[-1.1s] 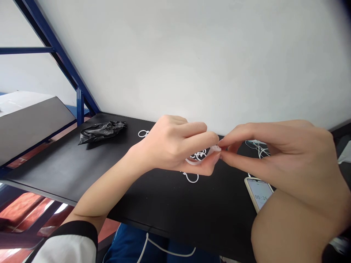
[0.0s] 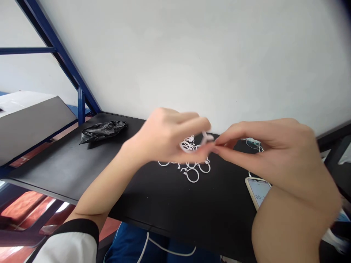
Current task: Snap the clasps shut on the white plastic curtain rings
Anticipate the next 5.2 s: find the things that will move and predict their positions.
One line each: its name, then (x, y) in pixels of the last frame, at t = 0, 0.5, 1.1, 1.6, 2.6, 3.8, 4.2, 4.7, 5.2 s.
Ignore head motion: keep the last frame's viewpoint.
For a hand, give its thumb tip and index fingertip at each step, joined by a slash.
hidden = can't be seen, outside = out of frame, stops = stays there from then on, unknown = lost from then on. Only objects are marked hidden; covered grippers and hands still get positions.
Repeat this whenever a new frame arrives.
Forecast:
white plastic curtain ring: (194, 139) (163, 136) (150, 134) (151, 134) hidden (152, 135) (152, 135) hidden hidden
white plastic curtain ring: hidden hidden hidden (170, 157) (183, 130) (184, 127) (183, 131) (184, 136) (183, 138)
left hand: (203, 134)/(194, 133) (159, 135)/(148, 134) (160, 141)/(147, 140) (158, 138)/(146, 140) (178, 131)/(178, 131) (187, 131)/(172, 137) (190, 126)/(175, 141) (187, 140)/(173, 145) (182, 137)/(175, 141)
right hand: (217, 144)/(220, 151) (163, 170)/(161, 167) (169, 165)/(164, 166) (173, 160)/(169, 160) (185, 132)/(189, 133) (179, 140)/(178, 135) (183, 142)/(179, 136) (182, 141)/(183, 138) (181, 145)/(184, 140)

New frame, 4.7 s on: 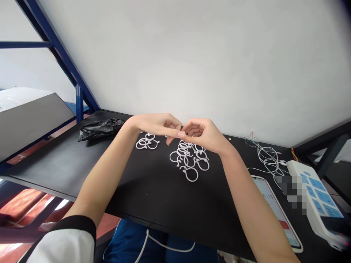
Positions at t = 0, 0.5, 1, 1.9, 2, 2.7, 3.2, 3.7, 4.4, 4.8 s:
white plastic curtain ring: (183, 133) (182, 135) (185, 128) (191, 110) (190, 112) (188, 117) (188, 117) (186, 121) (195, 141) (195, 140)
left hand: (186, 137)/(172, 142) (181, 134)/(174, 138) (181, 128)/(177, 129) (196, 117)/(201, 106) (198, 120)/(203, 107) (203, 130)/(198, 119) (204, 134)/(194, 122) (205, 143)/(195, 125) (214, 159)/(207, 143) (213, 150)/(208, 141)
right hand: (181, 138)/(182, 135) (180, 142)/(183, 137) (185, 133)/(188, 128) (198, 119)/(204, 116) (198, 120)/(204, 117) (195, 128)/(202, 123) (196, 133)/(204, 126) (197, 135)/(204, 130) (214, 149)/(217, 149) (220, 145)/(224, 148)

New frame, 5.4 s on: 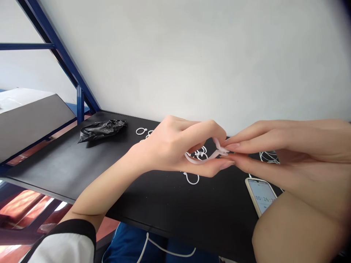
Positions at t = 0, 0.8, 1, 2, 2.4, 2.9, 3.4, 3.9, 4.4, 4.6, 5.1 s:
white plastic curtain ring: (202, 149) (198, 151) (197, 151) (197, 150) (196, 151) (194, 148) (192, 136) (143, 134) stops
left hand: (229, 160)/(217, 149) (223, 158)/(210, 151) (219, 154)/(209, 152) (217, 150)/(208, 152) (216, 149)/(211, 150) (213, 148)/(206, 150) (210, 137)/(197, 129) (155, 137)/(146, 135) (156, 138)/(144, 137) (156, 135)/(147, 132) (171, 138)/(170, 134)
right hand: (230, 147)/(228, 155) (233, 149)/(230, 162) (237, 153)/(233, 166) (235, 155)/(230, 165) (239, 150)/(232, 164) (229, 158)/(227, 158) (229, 143)/(229, 152) (224, 138)/(226, 143) stops

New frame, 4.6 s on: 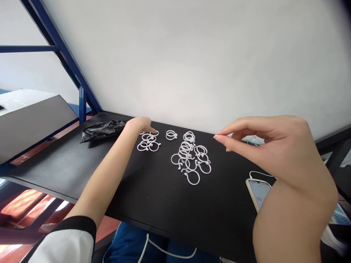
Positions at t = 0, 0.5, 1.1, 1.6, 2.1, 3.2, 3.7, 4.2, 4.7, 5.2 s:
white plastic curtain ring: (171, 134) (172, 135) (172, 133) (197, 133) (197, 141) (205, 138) (202, 145) (199, 146) (199, 148) (197, 150)
left hand: (157, 135)/(148, 132) (171, 138)/(171, 134) (175, 132)/(173, 132) (197, 129)/(194, 131) (204, 131)/(206, 139) (222, 163)/(213, 134) (227, 173)/(208, 141) (215, 157)/(203, 145) (210, 148)/(201, 148) (209, 146)/(198, 148)
right hand: (219, 138)/(221, 143) (221, 137)/(223, 143) (218, 141)/(219, 143) (214, 147)/(211, 141) (215, 144)/(215, 147) (226, 143)/(233, 151) (224, 145)/(230, 152) (227, 147)/(225, 154) stops

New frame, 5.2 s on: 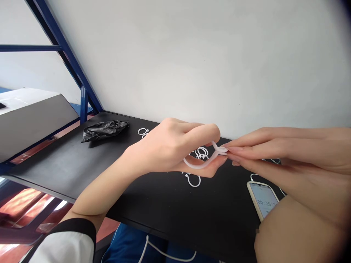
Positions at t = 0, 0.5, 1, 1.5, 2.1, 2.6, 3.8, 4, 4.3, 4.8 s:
left hand: (215, 151)/(204, 153) (215, 150)/(203, 152) (214, 150)/(203, 153) (214, 148)/(199, 153) (213, 149)/(201, 155) (212, 148)/(199, 156) (215, 150)/(199, 154) (215, 151)/(200, 154) (217, 154)/(203, 153) (234, 169)/(208, 149)
right hand: (236, 151)/(231, 160) (238, 150)/(233, 159) (236, 151)/(233, 161) (236, 150)/(235, 162) (234, 150)/(233, 162) (235, 153)/(230, 161) (232, 146)/(233, 167) (230, 147)/(233, 168) (231, 146)/(234, 168) (228, 146)/(233, 158)

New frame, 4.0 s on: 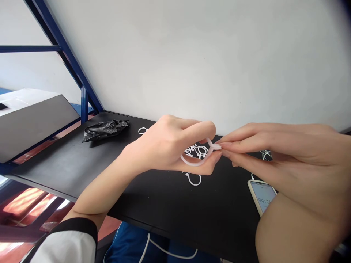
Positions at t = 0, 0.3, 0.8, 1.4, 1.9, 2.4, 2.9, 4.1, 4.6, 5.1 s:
white plastic curtain ring: (196, 150) (197, 150) (200, 150) (203, 151) (202, 151) (202, 151) (202, 151) (200, 147) (196, 138) (147, 134)
left hand: (212, 147)/(197, 150) (213, 151)/(200, 150) (230, 165)/(205, 146) (236, 177)/(209, 147) (223, 155)/(208, 150) (228, 164)/(207, 148) (227, 162)/(207, 149) (227, 174)/(209, 146) (214, 157)/(203, 138) (153, 139)/(152, 130)
right hand: (226, 144)/(229, 164) (227, 143)/(229, 163) (225, 143)/(229, 154) (224, 145)/(228, 155) (223, 146)/(228, 154) (221, 145)/(229, 154) (222, 146)/(229, 154) (221, 144)/(224, 153) (215, 138)/(216, 142) (207, 138)/(208, 141)

